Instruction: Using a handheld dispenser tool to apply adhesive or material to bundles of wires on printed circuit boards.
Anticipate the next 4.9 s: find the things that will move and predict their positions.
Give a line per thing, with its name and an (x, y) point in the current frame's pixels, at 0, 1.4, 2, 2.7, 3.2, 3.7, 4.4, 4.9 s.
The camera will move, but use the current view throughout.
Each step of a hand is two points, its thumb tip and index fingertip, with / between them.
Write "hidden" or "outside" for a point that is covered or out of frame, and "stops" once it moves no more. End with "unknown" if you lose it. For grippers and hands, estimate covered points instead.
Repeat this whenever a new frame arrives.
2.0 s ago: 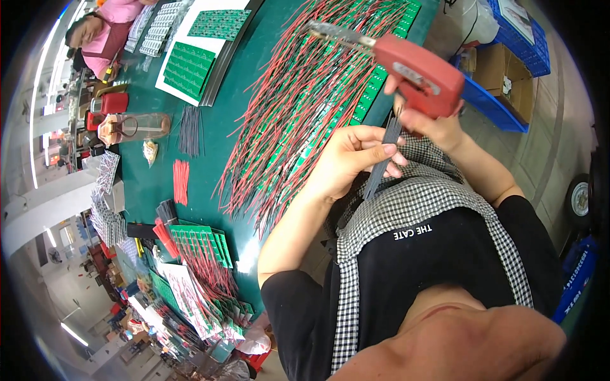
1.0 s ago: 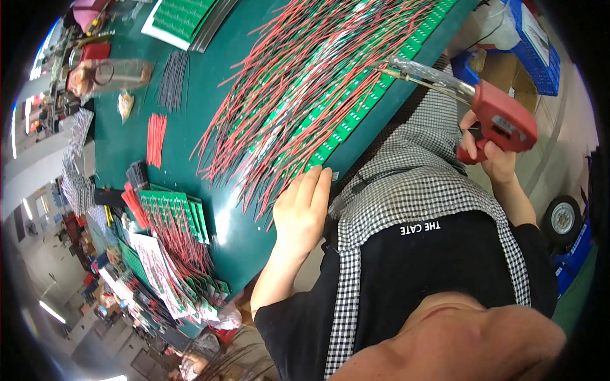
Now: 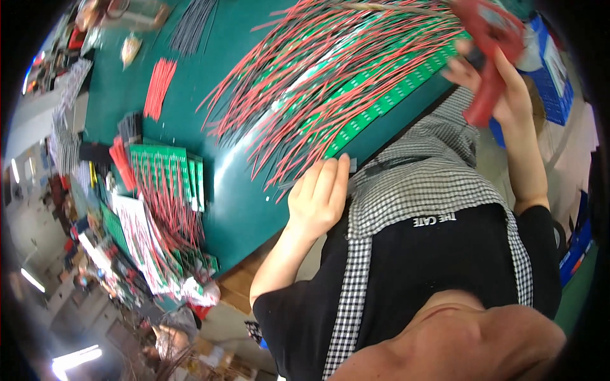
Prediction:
red soldering gun: (488, 33) (363, 59) (450, 154) (449, 158) (463, 146) stops
bundle of black wires: (349, 166) (282, 183) (281, 190) (281, 196) (280, 193) (285, 192) stops
left hand: (337, 172)/(341, 156) (331, 164)/(332, 147) (326, 163)/(327, 146) (325, 165)/(327, 146) (328, 163)/(329, 145) (336, 158)/(338, 140) stops
right hand: (498, 55)/(459, 30) (386, 71)/(343, 75) (442, 180)/(428, 131) (440, 178)/(432, 132) (452, 172)/(440, 128) (450, 171)/(439, 124) (455, 173)/(442, 125) (454, 173)/(440, 123)

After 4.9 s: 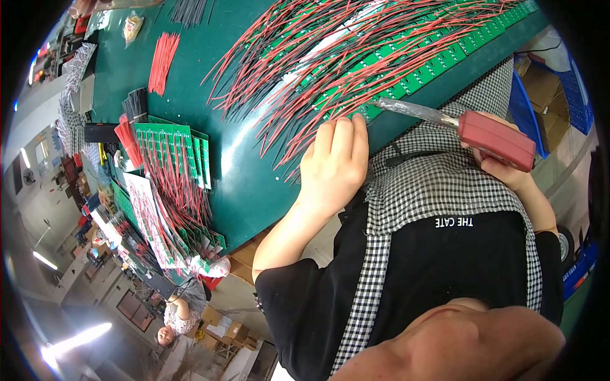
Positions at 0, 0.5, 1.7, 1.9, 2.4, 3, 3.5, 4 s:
red soldering gun: (492, 139) (496, 137) (505, 138) (507, 139) (502, 138) (515, 139) (514, 139) (510, 138)
bundle of black wires: (296, 173) (297, 173) (308, 165) (310, 165) (311, 162) (311, 161) (316, 160) (319, 158)
left hand: (351, 141)/(354, 116) (354, 136)/(357, 115) (369, 129)/(376, 104) (371, 126)/(382, 99) (371, 120)/(376, 98) (371, 120)/(379, 98) (381, 117)/(390, 94) (383, 118)/(393, 94)
right hand: (482, 167)/(470, 109) (485, 164)/(474, 113) (491, 164)/(486, 112) (492, 164)/(485, 112) (490, 162)/(483, 110) (502, 166)/(493, 116) stops

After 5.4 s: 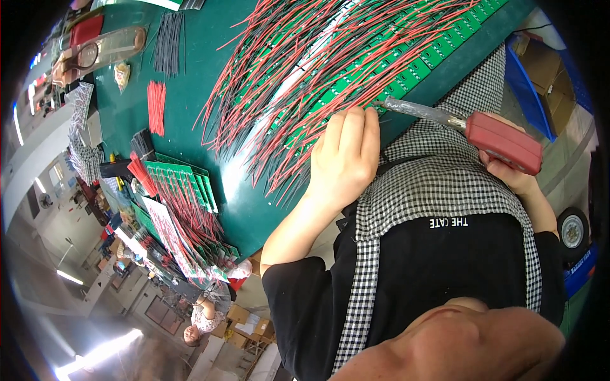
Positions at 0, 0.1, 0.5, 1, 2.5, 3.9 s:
red soldering gun: (499, 141) (496, 144) (511, 138) (511, 140) (516, 139) (526, 136)
bundle of black wires: (303, 179) (302, 181) (304, 179) (309, 175) (319, 167) (320, 165)
left hand: (364, 131)/(371, 108) (362, 134)/(369, 109) (364, 133)/(371, 108) (372, 122)/(379, 100) (386, 113)/(389, 89) (390, 109)/(394, 88)
right hand: (486, 169)/(479, 113) (485, 170)/(476, 114) (499, 170)/(488, 127) (498, 167)/(493, 120) (500, 164)/(498, 110) (515, 167)/(505, 107)

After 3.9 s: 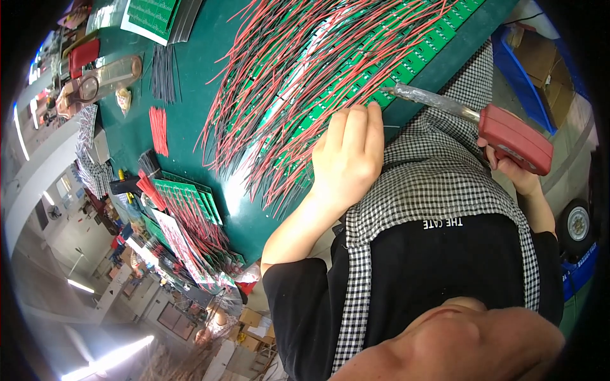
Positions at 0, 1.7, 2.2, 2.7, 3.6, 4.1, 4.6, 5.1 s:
red soldering gun: (511, 138) (517, 135) (519, 137) (523, 133) (523, 134) (524, 135) (529, 133) (533, 127)
bundle of black wires: (305, 181) (318, 163) (318, 162) (342, 136) (384, 93) (384, 93) hidden hidden
left hand: (368, 125)/(369, 105) (380, 104)/(389, 84) (382, 103)/(389, 85) (374, 105)/(376, 96) (388, 81)/(386, 80) (390, 82)/(387, 81) (359, 111)/(367, 100) (218, 163)/(213, 159)
right hand: (499, 171)/(489, 108) (504, 162)/(499, 116) (505, 165)/(500, 107) (508, 164)/(497, 117) (507, 157)/(502, 103) (506, 160)/(503, 104) (514, 159)/(507, 113) (520, 153)/(512, 113)

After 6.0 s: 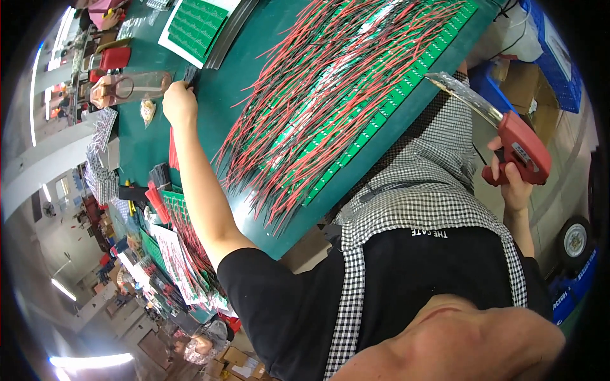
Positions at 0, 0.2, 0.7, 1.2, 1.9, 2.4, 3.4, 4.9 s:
red soldering gun: (520, 148) (523, 144) (518, 136) (520, 138) (451, 120) (486, 111) (496, 151) (497, 153)
bundle of black wires: (190, 78) (183, 89) (191, 92) (186, 97) (408, 156) (369, 72) hidden hidden
left hand: (189, 86)/(187, 83) (182, 92)/(180, 85) (191, 87)/(192, 87) (176, 91)/(175, 88) (422, 147)/(426, 151) (373, 84)/(378, 72) (383, 125)/(389, 106) (385, 120)/(394, 97)
right hand: (510, 165)/(505, 129) (511, 160)/(508, 125) (506, 153)/(500, 120) (509, 153)/(506, 121) (456, 130)/(450, 87) (471, 127)/(478, 87) (481, 174)/(476, 131) (484, 172)/(479, 131)

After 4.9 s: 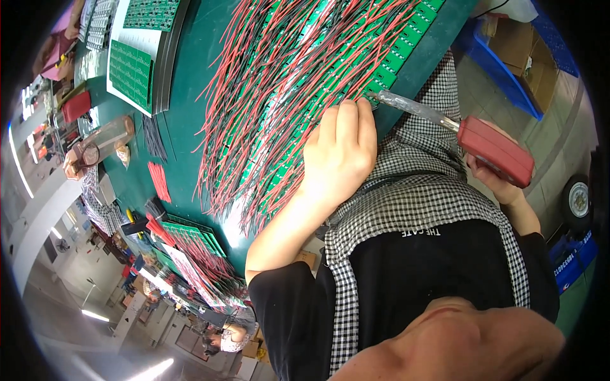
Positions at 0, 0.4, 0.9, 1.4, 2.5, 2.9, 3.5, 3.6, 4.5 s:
red soldering gun: (492, 150) (498, 149) (501, 146) (496, 155) (505, 144) (508, 145) (525, 140) (522, 143) (516, 147)
left hand: (356, 126)/(363, 98) (356, 125)/(364, 98) (363, 118)/(370, 92) (364, 118)/(369, 92) (372, 108)/(373, 85) (373, 109)/(374, 86) (379, 96)/(386, 72) (369, 97)/(381, 75) (374, 102)/(384, 79)
right hand: (476, 174)/(471, 121) (478, 174)/(475, 121) (482, 173)/(482, 116) (478, 177)/(481, 122) (486, 168)/(483, 115) (488, 171)/(484, 116) (511, 164)/(499, 118) (509, 166)/(497, 121) (496, 170)/(491, 120)

